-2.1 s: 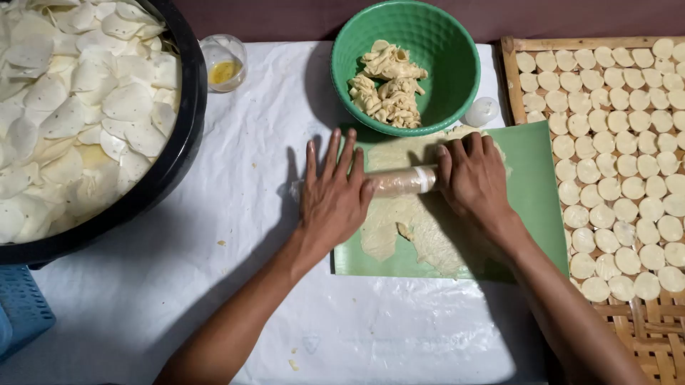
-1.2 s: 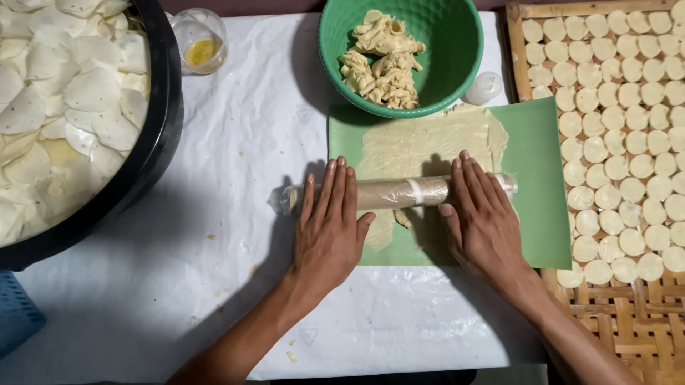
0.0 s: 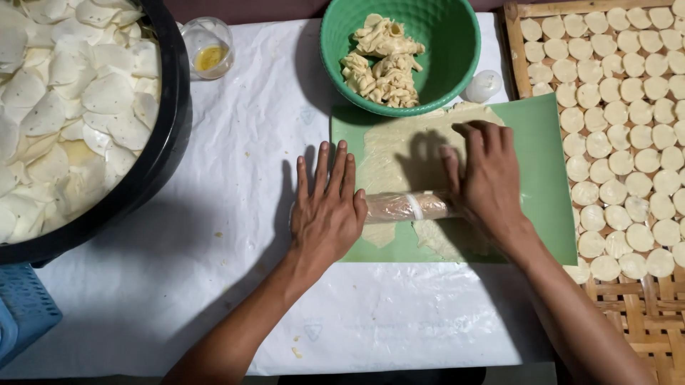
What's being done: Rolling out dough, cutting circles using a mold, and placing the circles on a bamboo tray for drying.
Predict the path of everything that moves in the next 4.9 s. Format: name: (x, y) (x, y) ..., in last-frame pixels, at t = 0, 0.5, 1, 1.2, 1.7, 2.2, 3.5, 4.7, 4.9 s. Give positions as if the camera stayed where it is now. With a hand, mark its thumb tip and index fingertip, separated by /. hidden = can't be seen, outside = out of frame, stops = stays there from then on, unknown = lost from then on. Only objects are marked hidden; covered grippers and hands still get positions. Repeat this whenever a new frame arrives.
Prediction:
plastic-wrapped rolling pin: (405, 206) (403, 194) (402, 185) (399, 218) (396, 216) (390, 185) (400, 191) (400, 229) (401, 248)
left hand: (360, 191)/(349, 154) (364, 167)/(345, 131) (368, 149)/(339, 114) (369, 213)/(346, 171) (371, 211)/(346, 174) (347, 139)/(324, 109) (355, 159)/(337, 123) (366, 178)/(341, 141) (372, 226)/(350, 184)
right hand: (445, 152)/(452, 129) (437, 134)/(457, 96) (439, 119)/(460, 83) (422, 206)/(442, 152) (420, 207)/(443, 152) (441, 92)/(442, 78) (409, 241)/(406, 236) (419, 187)/(450, 136) (420, 242)/(450, 180)

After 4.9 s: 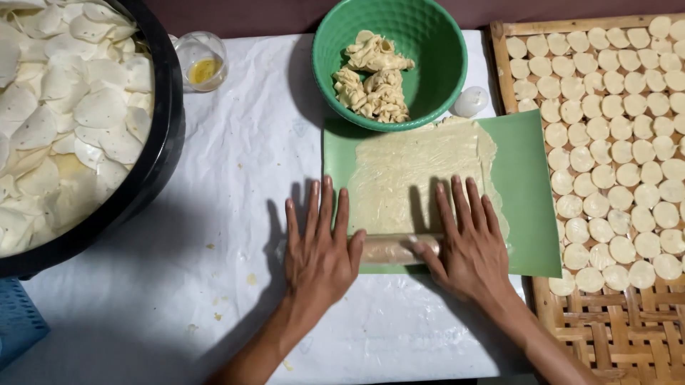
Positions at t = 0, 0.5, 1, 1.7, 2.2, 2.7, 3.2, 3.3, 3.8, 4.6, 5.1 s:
plastic-wrapped rolling pin: (394, 249) (393, 257) (392, 249) (295, 189) (265, 183) (263, 171) stops
green rolling mat: (438, 195) (438, 195) (438, 195) (432, 205) (462, 225) (477, 205) (473, 209) stops
flat dough sheet: (425, 192) (425, 192) (425, 192) (420, 203) (454, 223) (457, 203) stops
small translucent round cutter mold: (471, 102) (471, 102) (471, 102) (471, 102) (471, 102) (452, 116) (383, 248) (382, 248) (379, 242) (386, 216) (378, 213)
left hand: (366, 230)/(344, 189) (362, 247)/(339, 203) (371, 235)/(347, 186) (283, 213)/(259, 189) (251, 207)/(230, 179) (360, 263)/(350, 260) (357, 248)/(346, 262) stops
right hand: (412, 244)/(438, 185) (414, 257)/(443, 198) (419, 237)/(443, 178) (546, 198)/(555, 212) (538, 176)/(578, 159) (465, 110)/(487, 85) (393, 268)/(394, 227) (394, 265)/(396, 231) (387, 257)/(405, 231) (407, 232)/(410, 201) (388, 232)/(405, 205)

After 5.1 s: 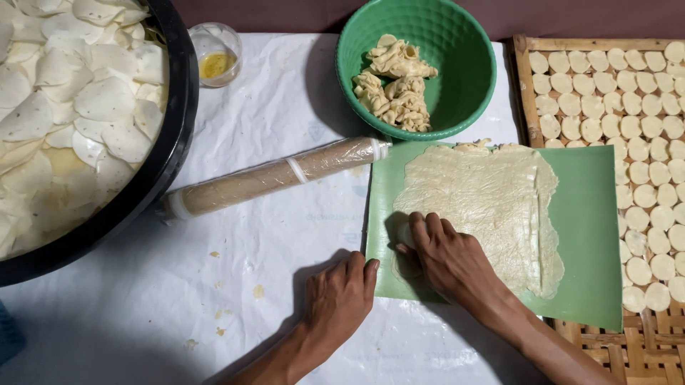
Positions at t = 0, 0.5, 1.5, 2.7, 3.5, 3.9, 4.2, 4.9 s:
small translucent round cutter mold: (407, 232) (421, 221) (413, 203) (422, 178) (438, 160) (438, 162) (494, 151) hidden
right hand: (401, 244)/(420, 216) (411, 235)/(430, 203) (403, 211)/(426, 187) (414, 184)/(434, 167) (432, 167)/(455, 150) (432, 168)/(454, 148) (489, 152)/(505, 143) (446, 179)/(443, 157)

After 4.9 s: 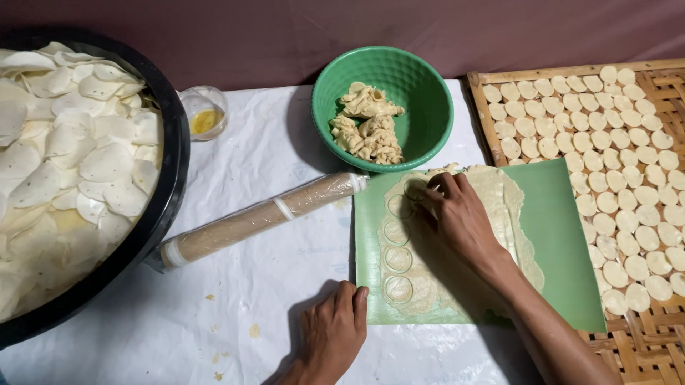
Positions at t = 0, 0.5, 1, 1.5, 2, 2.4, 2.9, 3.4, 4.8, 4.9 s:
small translucent round cutter mold: hidden hidden (449, 217) (449, 217) (448, 219) (425, 292) (420, 296) (418, 295) (422, 258) (426, 238)
left hand: (361, 292)/(353, 305) (363, 293)/(353, 306) (364, 294)/(353, 306) (363, 296)/(353, 309) (358, 292)/(352, 298) (358, 304)/(345, 273) stops
right hand: (419, 205)/(413, 185) (424, 202)/(429, 186) (420, 142)/(414, 135) (432, 161)/(421, 161) (441, 223)/(460, 207) (429, 310)/(431, 273) (412, 307)/(431, 280) (410, 305)/(429, 279) (415, 269)/(429, 247) (423, 250)/(433, 225)

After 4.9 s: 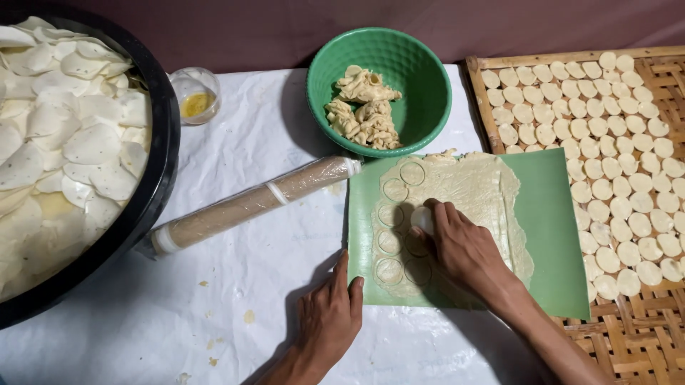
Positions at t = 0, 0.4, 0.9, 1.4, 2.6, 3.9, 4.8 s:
green rolling mat: (463, 231) (463, 231) (463, 231) (463, 231) (457, 255) (457, 261) (450, 256)
flat dough sheet: (451, 226) (451, 226) (451, 226) (451, 226) (447, 253) (445, 260) (438, 254)
small translucent round cutter mold: (423, 219) (416, 212) (420, 213) (425, 191) (430, 192) (461, 198) (518, 195)
left hand: (356, 282)/(342, 254) (357, 282)/(341, 254) (358, 284)/(343, 255) (358, 283)/(343, 255) (347, 209)/(335, 224) (348, 215)/(331, 231) (340, 217)/(330, 231)
right hand: (420, 231)/(430, 207) (407, 215)/(431, 209) (413, 222)/(429, 207) (422, 197)/(442, 184) (436, 203)/(437, 183) (451, 207)/(472, 192) (508, 194)/(529, 193)

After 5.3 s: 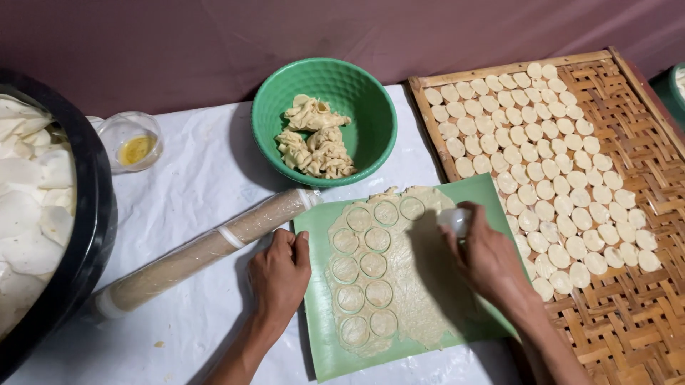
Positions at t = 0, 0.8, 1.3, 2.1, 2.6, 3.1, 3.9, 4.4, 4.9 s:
small translucent round cutter mold: (453, 222) (398, 231) (399, 233) (399, 261) (408, 256) (408, 280) (438, 283) (425, 310) (426, 315)
right hand: (447, 226)/(464, 214) (394, 241)/(407, 225) (398, 245)/(410, 225) (394, 272)/(413, 246) (405, 264)/(421, 249) (400, 294)/(417, 266) (434, 289)/(449, 272) (415, 319)/(442, 298) (418, 330)/(437, 300)

